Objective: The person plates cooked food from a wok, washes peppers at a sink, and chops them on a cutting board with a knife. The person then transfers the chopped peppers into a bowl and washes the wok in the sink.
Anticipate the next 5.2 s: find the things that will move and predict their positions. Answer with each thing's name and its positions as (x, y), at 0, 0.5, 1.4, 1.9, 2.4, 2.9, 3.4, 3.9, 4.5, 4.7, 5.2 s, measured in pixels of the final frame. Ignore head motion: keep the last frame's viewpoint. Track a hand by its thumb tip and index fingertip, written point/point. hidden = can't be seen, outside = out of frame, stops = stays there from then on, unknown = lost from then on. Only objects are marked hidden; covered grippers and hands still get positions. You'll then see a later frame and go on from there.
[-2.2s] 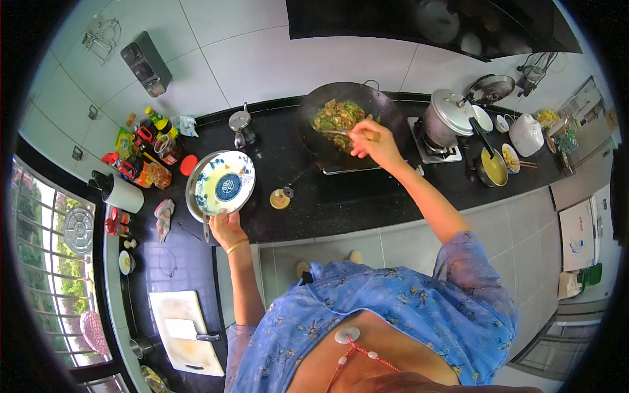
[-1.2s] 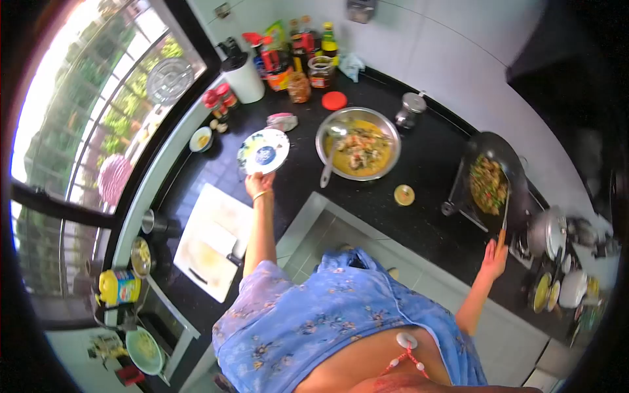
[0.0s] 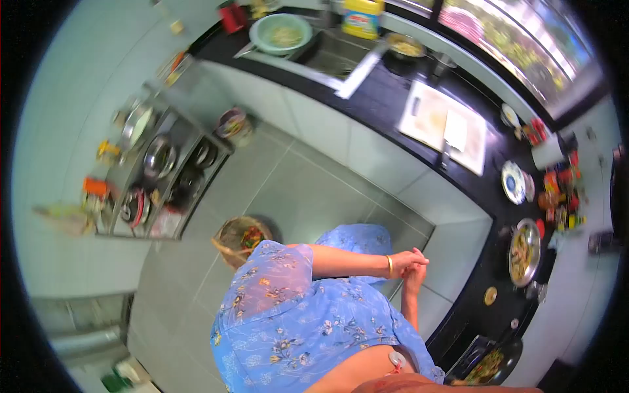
bunch of red chili peppers: hidden hidden hidden hidden hidden hidden (262, 242) (253, 244) (250, 242) (258, 240) (244, 240)
left hand: (426, 260)/(425, 263) (277, 207)/(289, 203) (207, 266)/(210, 265) (228, 260)/(230, 260) (242, 243)/(243, 242) (241, 241)/(240, 238) (256, 245)/(256, 244) (244, 238)/(246, 239) (245, 239)/(248, 240) (247, 241)/(251, 241) (241, 236)/(241, 236)
right hand: (417, 259)/(417, 251) (302, 188)/(296, 195) (236, 236)/(240, 238) (245, 239)/(245, 240) (249, 233)/(248, 233) (254, 233)/(254, 231) (250, 233)/(250, 231) (248, 239)/(248, 238) (246, 245)/(248, 243) (246, 234)/(247, 232) (239, 234)/(240, 234)

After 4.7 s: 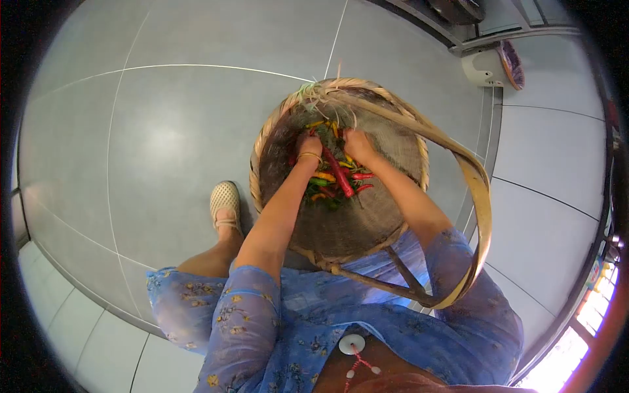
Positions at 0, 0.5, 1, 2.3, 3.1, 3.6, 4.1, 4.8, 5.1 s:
bunch of red chili peppers: (330, 162) (337, 153) (337, 161) (327, 151) (353, 155) (322, 148) (335, 152) (338, 192) (315, 178)
left hand: (317, 137)/(315, 141) (347, 144)/(344, 138) (336, 142)/(335, 137) (328, 133)/(328, 137) (355, 160)/(355, 145) (334, 135)/(332, 135) (350, 144)/(350, 147) (344, 197)/(346, 187) (318, 184)/(316, 170)
right hand: (344, 143)/(349, 143) (347, 131)/(349, 134) (347, 163)/(351, 167) (354, 155)/(351, 156) (363, 157)/(363, 159) (358, 184)/(354, 179) (358, 148)/(356, 150) (345, 167)/(347, 176) (288, 180)/(292, 177)

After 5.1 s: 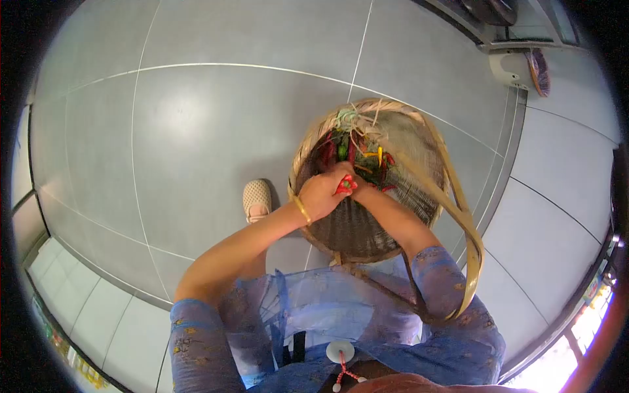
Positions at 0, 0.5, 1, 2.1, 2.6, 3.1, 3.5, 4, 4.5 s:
bunch of red chili peppers: (345, 185) (324, 233) hidden hidden hidden hidden hidden (599, 276) (594, 275)
left hand: (347, 191)/(347, 179) (347, 242)/(340, 232) unknown
right hand: (319, 179)/(322, 176) (402, 218)/(394, 213) unknown

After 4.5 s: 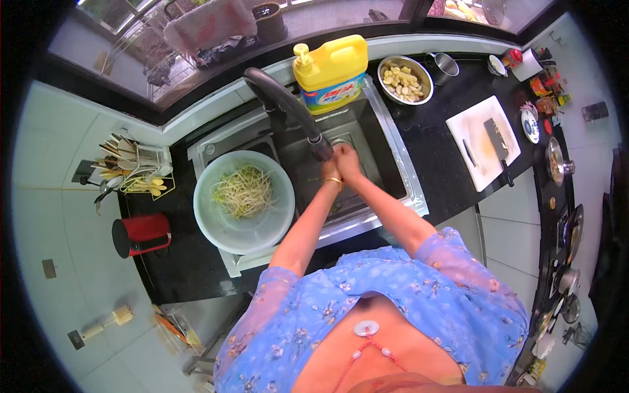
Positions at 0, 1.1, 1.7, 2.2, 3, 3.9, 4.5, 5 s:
bunch of red chili peppers: (335, 160) (335, 177) (319, 161) (321, 164) (333, 175) (332, 171) (341, 172) (326, 168)
left hand: (330, 147)/(341, 156) (330, 151)/(334, 153) (323, 149)/(321, 147) (320, 156)/(320, 154) (322, 166)/(325, 167) (311, 161)/(321, 155) (331, 159)/(333, 158) (314, 158)/(321, 154)
right hand: (335, 146)/(334, 149) (330, 150)/(331, 158) (327, 154)/(326, 151) (329, 156)/(325, 152) (324, 159)/(324, 163) (325, 162)/(318, 162) (328, 154)/(328, 158) (326, 155)/(326, 152)

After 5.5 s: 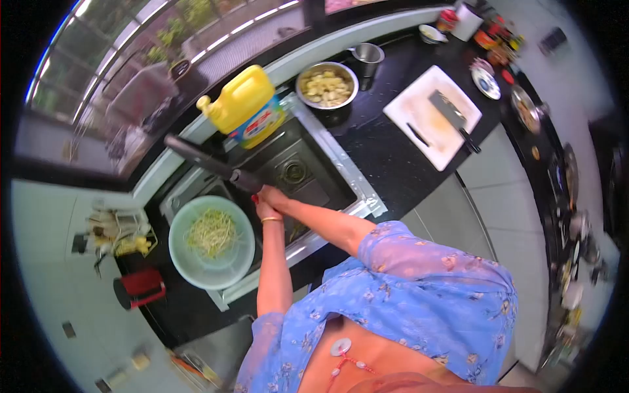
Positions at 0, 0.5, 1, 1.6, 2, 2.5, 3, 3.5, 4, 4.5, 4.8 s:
bunch of red chili peppers: (259, 199) (277, 191) (274, 189) (280, 209) (344, 169) (443, 104) stops
black-handled cleaver: (450, 113) (450, 113) (450, 113) (450, 113) (450, 113) (449, 111) (451, 106) (449, 106) (446, 108) (442, 109) (435, 106)
left hand: (258, 190)/(260, 189) (264, 180)/(268, 181) (261, 184)/(263, 180) (269, 203)/(269, 201) (343, 156)/(338, 154) (445, 109)/(441, 94) (446, 116)/(444, 98) (450, 114)/(451, 105) stops
right hand: (256, 190)/(257, 191) (300, 166)/(301, 173) (251, 152)/(251, 160) (205, 172)/(206, 178) (423, 118)/(425, 116) (470, 130)/(469, 121) (474, 119)/(471, 117) (472, 118)/(470, 117) (469, 119)/(470, 119) (467, 119)/(467, 119) (459, 115)/(459, 115)

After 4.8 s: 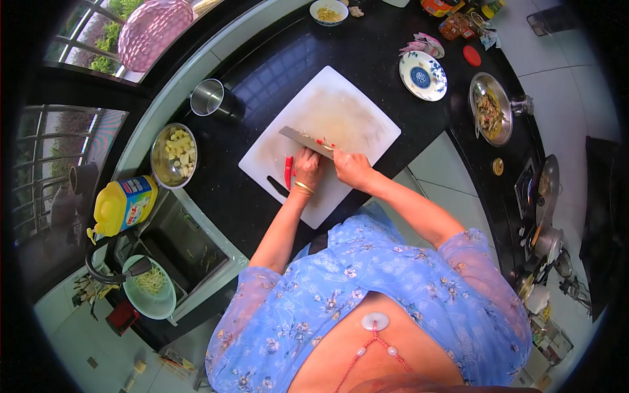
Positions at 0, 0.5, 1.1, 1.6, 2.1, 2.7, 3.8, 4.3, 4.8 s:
black-handled cleaver: (310, 143) (308, 142) (306, 137) (301, 134) (309, 142) (307, 142) (314, 131) (313, 144) (305, 152)
left hand: (323, 155)/(322, 147) (321, 154)/(321, 148) (322, 156)/(320, 151) (321, 157)/(320, 151) (321, 162)/(318, 158) (322, 162)/(318, 158) (334, 176)/(332, 165) (310, 167)/(300, 162) (313, 165)/(310, 162)
right hand: (340, 161)/(342, 159) (338, 159)/(341, 158) (337, 157)/(340, 156) (332, 156)/(334, 154) (343, 166)/(344, 163) (341, 166)/(341, 162) (339, 159)/(342, 154) (342, 171)/(346, 166) (340, 175)/(339, 169)

